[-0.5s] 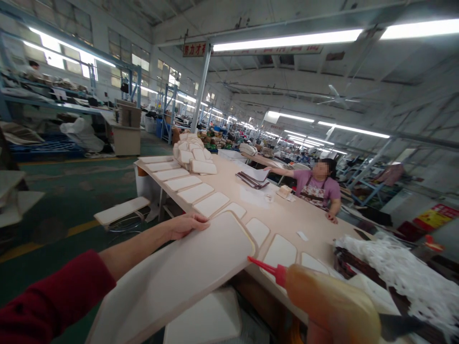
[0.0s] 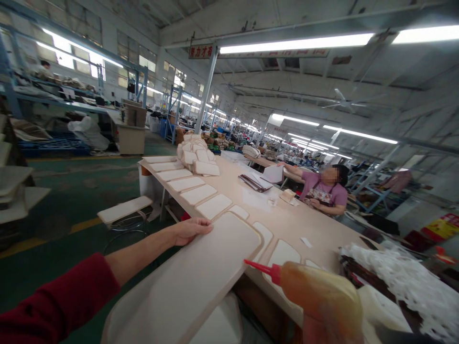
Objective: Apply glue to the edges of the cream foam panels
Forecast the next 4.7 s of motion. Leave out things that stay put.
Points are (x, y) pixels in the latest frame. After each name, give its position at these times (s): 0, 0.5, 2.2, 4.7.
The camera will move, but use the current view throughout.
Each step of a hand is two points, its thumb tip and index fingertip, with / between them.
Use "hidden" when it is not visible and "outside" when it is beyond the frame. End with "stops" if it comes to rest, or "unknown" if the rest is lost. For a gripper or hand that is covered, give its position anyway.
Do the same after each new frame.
cream foam panel: (185, 282) (188, 284) (202, 276) (202, 238)
glue bottle with red nozzle: hidden (303, 284) (304, 313) (310, 295)
left hand: (217, 229)/(214, 231) (216, 225)/(209, 227) (217, 215)/(213, 215) (191, 195)/(189, 197)

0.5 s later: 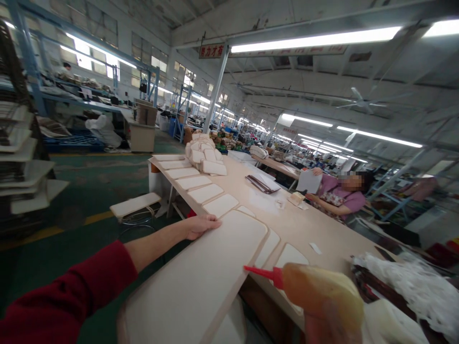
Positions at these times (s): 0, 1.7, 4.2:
cream foam panel: (197, 282) (210, 275) (210, 237)
glue bottle with red nozzle: (317, 292) (318, 323) (326, 305)
left hand: (225, 225)/(218, 226) (226, 214)/(222, 215) (200, 193)/(199, 195)
right hand: (326, 301)/(331, 280) (342, 325)/(325, 301) (338, 304)/(328, 276)

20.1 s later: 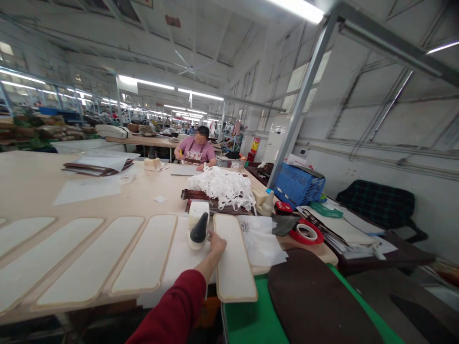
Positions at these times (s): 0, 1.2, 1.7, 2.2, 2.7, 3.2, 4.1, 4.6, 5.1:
cream foam panel: (233, 256) (188, 265) (188, 265) (188, 265) hidden hidden hidden hidden hidden
left hand: (223, 245)/(215, 232) outside outside unknown

